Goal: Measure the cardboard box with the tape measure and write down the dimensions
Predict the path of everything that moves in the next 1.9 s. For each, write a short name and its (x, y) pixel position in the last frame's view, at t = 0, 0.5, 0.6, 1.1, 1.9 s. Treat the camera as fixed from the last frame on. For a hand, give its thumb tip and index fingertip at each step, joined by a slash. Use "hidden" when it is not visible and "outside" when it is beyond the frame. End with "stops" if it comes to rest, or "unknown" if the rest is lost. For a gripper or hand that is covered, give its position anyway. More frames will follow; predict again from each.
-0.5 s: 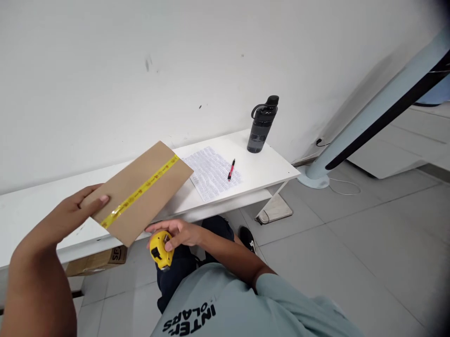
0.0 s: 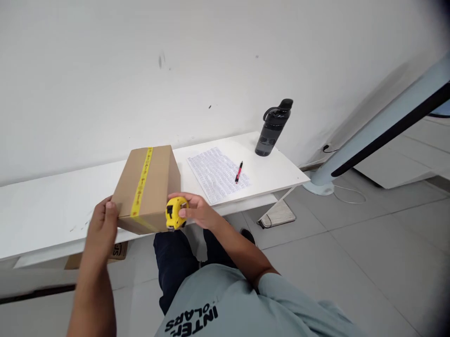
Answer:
yellow tape measure: (176, 213) (181, 232) (183, 221) (183, 179) (179, 175)
left hand: (115, 208)/(112, 197) (160, 254)/(167, 247) (139, 248)/(144, 242) (105, 242)/(111, 223) (140, 226)/(128, 212)
right hand: (177, 215)/(169, 198) (179, 241)/(174, 213) (182, 230)/(181, 202) (184, 184)/(182, 165) (175, 170)/(173, 165)

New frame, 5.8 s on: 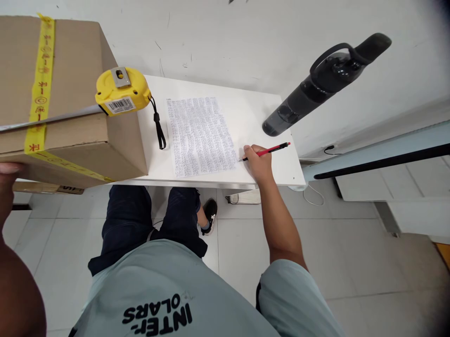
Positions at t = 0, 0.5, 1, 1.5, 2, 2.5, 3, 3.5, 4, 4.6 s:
cardboard box with yellow tape: (63, 98) (63, 98) (63, 98) (63, 98) (63, 98) (63, 98) (63, 98) (30, 130) (39, 161) (80, 147)
yellow tape measure: hidden hidden (137, 105) (87, 96) (104, 115) (96, 176) (143, 225) (123, 181) (114, 217) (110, 203)
red and black pen: (266, 152) (266, 152) (240, 157) (177, 162) stops
right hand: (245, 147)/(249, 160) (245, 148)/(248, 160) (245, 146)/(243, 138) (156, 99)/(173, 91) (124, 131)/(128, 90) (102, 186)/(127, 144) (139, 231)/(154, 210) (117, 186)/(127, 175) (103, 214)/(116, 205) (95, 218)/(120, 184)

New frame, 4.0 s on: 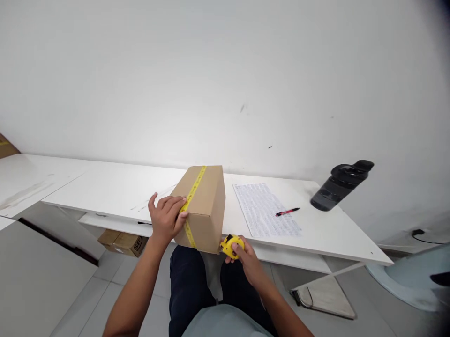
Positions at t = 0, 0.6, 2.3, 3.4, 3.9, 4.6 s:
cardboard box with yellow tape: (199, 207) (207, 203) (213, 198) (199, 206) (214, 202) (214, 202)
yellow tape measure: (233, 246) (244, 230) (259, 246) (232, 267) (248, 233) (261, 207)
left hand: (185, 210)/(188, 201) (166, 174)/(178, 179) (195, 256)/(202, 258) (207, 174)/(195, 178) (222, 209)/(219, 191) (164, 223)/(161, 215)
right hand: (232, 240)/(230, 240) (242, 235)/(245, 221) (266, 246)/(268, 228) (232, 274)/(227, 254) (250, 237)/(248, 222) (257, 217)/(264, 200)

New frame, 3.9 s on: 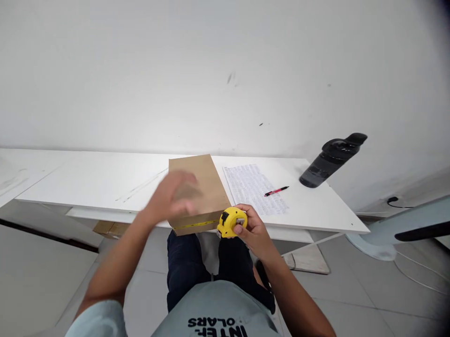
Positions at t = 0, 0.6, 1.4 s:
yellow tape measure: (231, 222) (244, 195) (239, 186)
left hand: (199, 202)/(200, 180) (144, 218)/(135, 213) (179, 218)/(178, 204)
right hand: (232, 227)/(232, 210) (241, 204)/(248, 186) (237, 191)/(240, 175)

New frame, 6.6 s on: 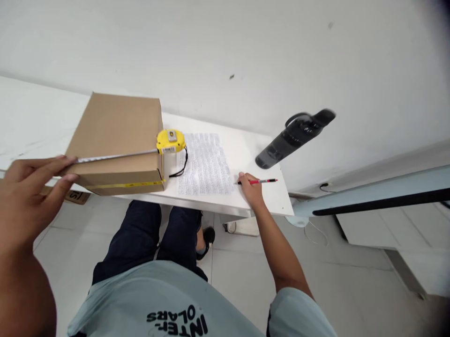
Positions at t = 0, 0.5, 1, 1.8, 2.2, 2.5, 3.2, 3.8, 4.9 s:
yellow tape measure: (171, 141) (157, 146) (147, 196) (244, 205) (247, 169) (244, 168) (248, 171) stops
red and black pen: (257, 182) (201, 166) (195, 230) (260, 223) (257, 169) (243, 188) (194, 256) (214, 272) hidden
white paper booklet: (204, 164) (204, 164) (204, 164) (202, 159) (195, 167) (180, 196) (192, 199) (205, 204) (211, 218)
left hand: (79, 179)/(75, 157) (57, 181)/(67, 179) (82, 223)/(58, 201) (194, 196)/(201, 185) (174, 200)/(176, 203) (145, 216)/(147, 217) (174, 228)/(163, 232) (187, 235)/(185, 239) (233, 311)/(231, 305)
right hand: (241, 174)/(239, 184) (184, 155)/(194, 152) (128, 215)/(169, 179) (241, 205)/(251, 204) (250, 167)/(255, 169) (249, 167)/(252, 170) (176, 250)/(197, 224) (204, 244)/(223, 234) unknown

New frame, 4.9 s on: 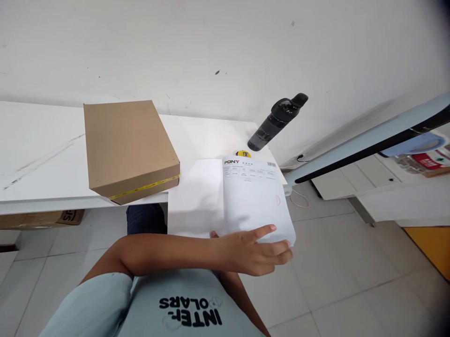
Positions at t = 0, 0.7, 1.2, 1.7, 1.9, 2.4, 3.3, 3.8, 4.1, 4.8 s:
red and black pen: hidden hidden (241, 258) (240, 259) (238, 255) (236, 251) (239, 250) (238, 249) (237, 248) (254, 252)
left hand: (270, 261)/(264, 260) (265, 240)/(278, 246) (253, 207)/(257, 200) (234, 193)/(232, 173) (236, 194)/(232, 174) (232, 180)/(231, 167) (235, 167)/(230, 157) (234, 163)/(226, 155) (232, 166)/(225, 156) (228, 168)/(221, 155)

